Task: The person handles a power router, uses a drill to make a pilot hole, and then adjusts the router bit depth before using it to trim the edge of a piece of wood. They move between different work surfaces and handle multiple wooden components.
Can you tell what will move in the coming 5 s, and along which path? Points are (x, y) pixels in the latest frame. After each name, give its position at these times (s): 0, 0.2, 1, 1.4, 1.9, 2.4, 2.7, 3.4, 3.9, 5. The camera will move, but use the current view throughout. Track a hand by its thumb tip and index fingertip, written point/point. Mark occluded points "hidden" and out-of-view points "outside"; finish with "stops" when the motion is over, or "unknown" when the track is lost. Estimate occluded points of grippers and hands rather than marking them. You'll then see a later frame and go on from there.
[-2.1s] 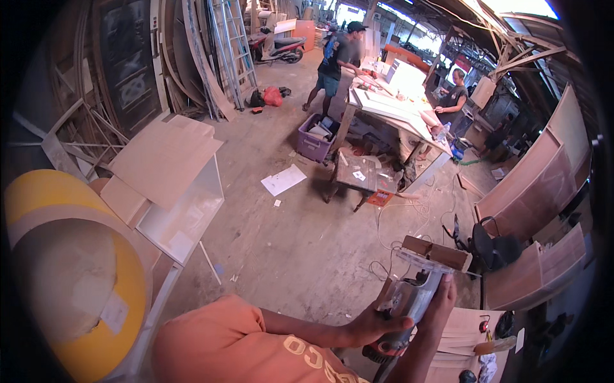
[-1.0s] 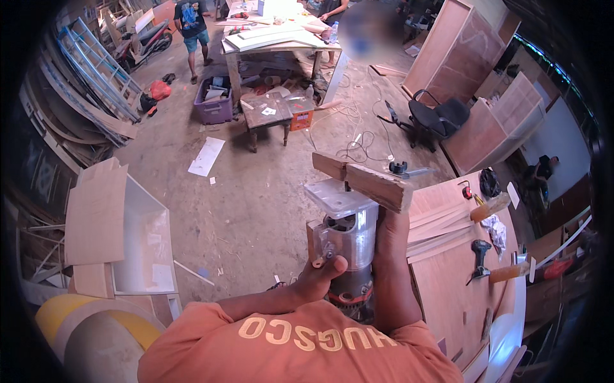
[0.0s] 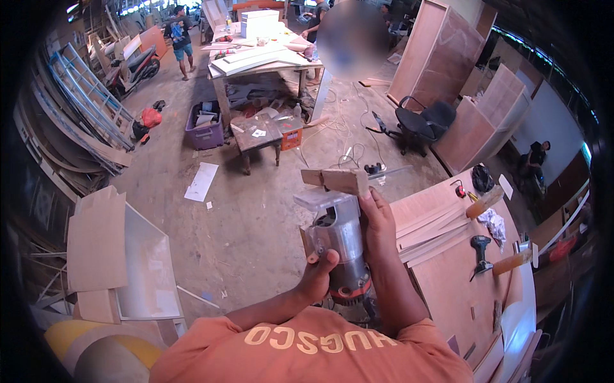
trim router with wooden guide fence: (342, 244) (340, 249) (345, 254) (345, 256) (347, 253) (355, 252) (355, 248) (423, 271) (467, 277) (465, 284)
left hand: (326, 253)/(345, 241) (321, 251)/(348, 245) (335, 263)/(356, 254) (328, 265)/(355, 253) (329, 260)/(357, 251) (332, 254)/(351, 249) (329, 244)/(355, 247) (416, 264)/(414, 277) (469, 279)/(459, 278) (432, 281)/(429, 276)
right hand: (367, 190)/(354, 192) (363, 196)/(350, 197) (378, 201)/(366, 219) (381, 203)/(368, 224) (383, 201)/(367, 219) (380, 200)/(364, 214) (385, 203)/(363, 217) (449, 248)/(433, 250) (450, 288)/(457, 283) (481, 283)/(482, 289)

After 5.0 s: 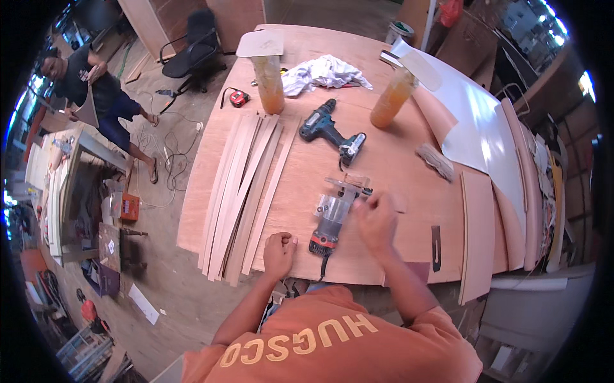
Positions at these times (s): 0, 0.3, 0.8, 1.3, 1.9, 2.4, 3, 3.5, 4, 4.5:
teal cordless drill: (329, 132) (331, 129) (332, 96) (337, 112) stops
left hand: (294, 241)/(287, 236) (295, 241)/(289, 240) (297, 248)/(290, 246) (294, 235)/(289, 233) (343, 319)/(341, 309) (462, 326)/(464, 313) (482, 261)/(484, 248) (537, 220)/(534, 208) (517, 189)/(512, 184) (520, 183)/(513, 180)
right hand: (352, 203)/(364, 203) (328, 139)/(338, 120) (323, 95)/(326, 93) (315, 306)/(314, 298) (350, 340)/(355, 337) (422, 339)/(421, 337) (471, 322)/(467, 323) (522, 271)/(523, 276) (525, 265)/(521, 261) (523, 262)/(520, 258)

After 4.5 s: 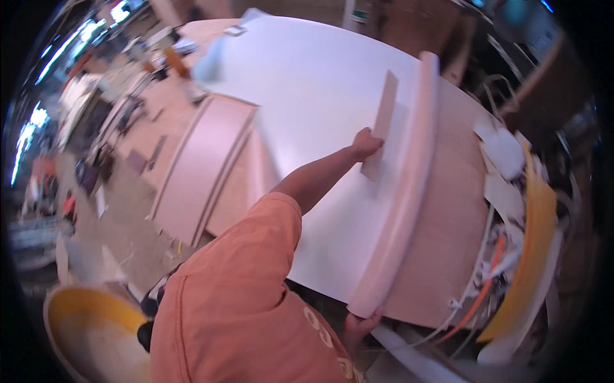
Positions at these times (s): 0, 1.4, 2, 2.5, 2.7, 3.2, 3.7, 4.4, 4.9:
large pink and white laminate roll: (413, 187) (254, 132) (300, 143) (393, 197) (413, 200) (381, 177) (338, 147) (278, 129) (304, 147)
short wooden plank: (381, 124) (174, 122) stops
left hand: (379, 145)/(370, 139) (265, 140)/(249, 116) (317, 173)/(302, 151) (395, 241)/(382, 217) (403, 217)/(394, 192) (371, 150)/(366, 121) (334, 113)/(333, 102) (352, 176)/(337, 156) (386, 204)/(367, 167)
right hand: (376, 307)/(374, 296) (237, 229)/(262, 223) (265, 258)/(298, 252) (328, 317)/(361, 314) (346, 316)/(376, 315) (317, 301)/(351, 302) (286, 288)/(322, 286) (304, 301)/(335, 298) (309, 306)/(342, 300)

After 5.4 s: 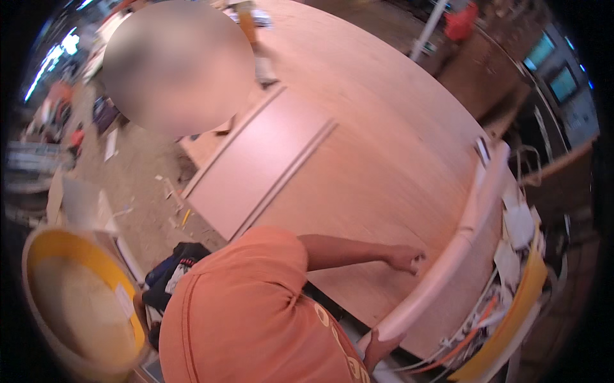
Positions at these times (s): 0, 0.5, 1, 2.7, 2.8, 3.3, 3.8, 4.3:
large pink and white laminate roll: (459, 247) (429, 248) (170, 200) stops
long thin laminate strips: (230, 139) (230, 139) (230, 139) (267, 103) (215, 84) (156, 108) (156, 62) (167, 78)
left hand: (414, 273)/(421, 257) (188, 269)/(217, 198) (151, 163)/(153, 160) (222, 188)/(224, 174) (175, 167)/(175, 156) (40, 147)/(41, 130) (62, 100)/(65, 101) (112, 196)/(111, 201)
right hand: (374, 331)/(405, 332) (409, 306)/(434, 308) (259, 244)/(268, 247) (228, 176)/(243, 163) (189, 135)/(202, 125) (154, 119)/(160, 111) (151, 80)/(162, 79) (106, 112)/(110, 111)

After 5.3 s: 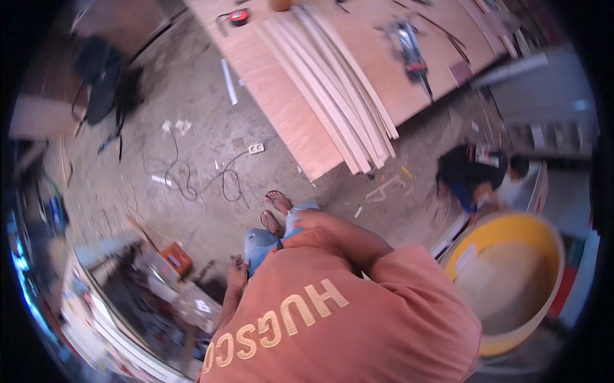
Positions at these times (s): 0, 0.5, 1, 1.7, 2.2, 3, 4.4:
black power cord with plug: (371, 175) (371, 175) (371, 175) (384, 221) (302, 242) (297, 222) (260, 246)
white extension socket: (256, 148) (256, 148) (256, 148) (256, 148) (256, 148) (249, 150) (256, 247)
left hand: (246, 261)/(239, 256) (242, 166)/(223, 149) (279, 143)/(259, 135) (290, 142)/(277, 126) (273, 227)/(259, 213) (247, 155)/(244, 146) (247, 227)/(259, 221)
right hand: (292, 226)/(294, 216) (347, 236)/(349, 236) (363, 182)/(360, 187) (369, 224)/(375, 224) (303, 252)/(304, 241) (310, 238)/(316, 227) (270, 243)/(272, 237)

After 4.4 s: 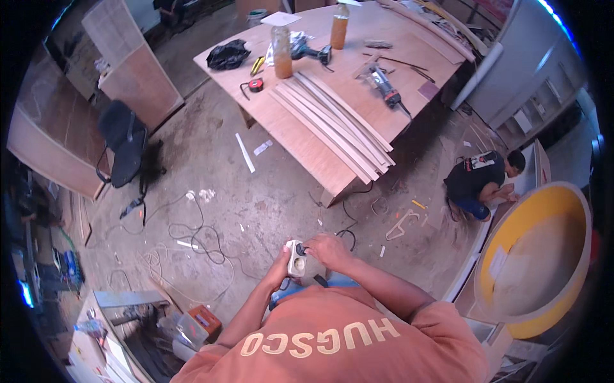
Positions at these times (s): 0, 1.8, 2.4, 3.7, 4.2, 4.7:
long thin laminate strips: (403, 63) (403, 63) (403, 63) (403, 63) (390, 55) (392, 48)
flat slotted metal blade: (422, 74) (422, 74) (419, 78) (354, 34) (347, 37) (347, 37)
maroon sandpaper piece: (428, 90) (428, 90) (428, 90) (354, 36) stops
left hand: (286, 246)/(295, 245) (352, 253)/(349, 262) (392, 177)/(392, 189) (425, 114)/(412, 117) (423, 125)/(415, 128) (412, 119)/(404, 120)
right hand: (309, 252)/(310, 246) (439, 127)/(439, 127) (425, 86)/(426, 81) (354, 41)/(358, 39) (391, 62)/(386, 51) (395, 58)/(389, 48)

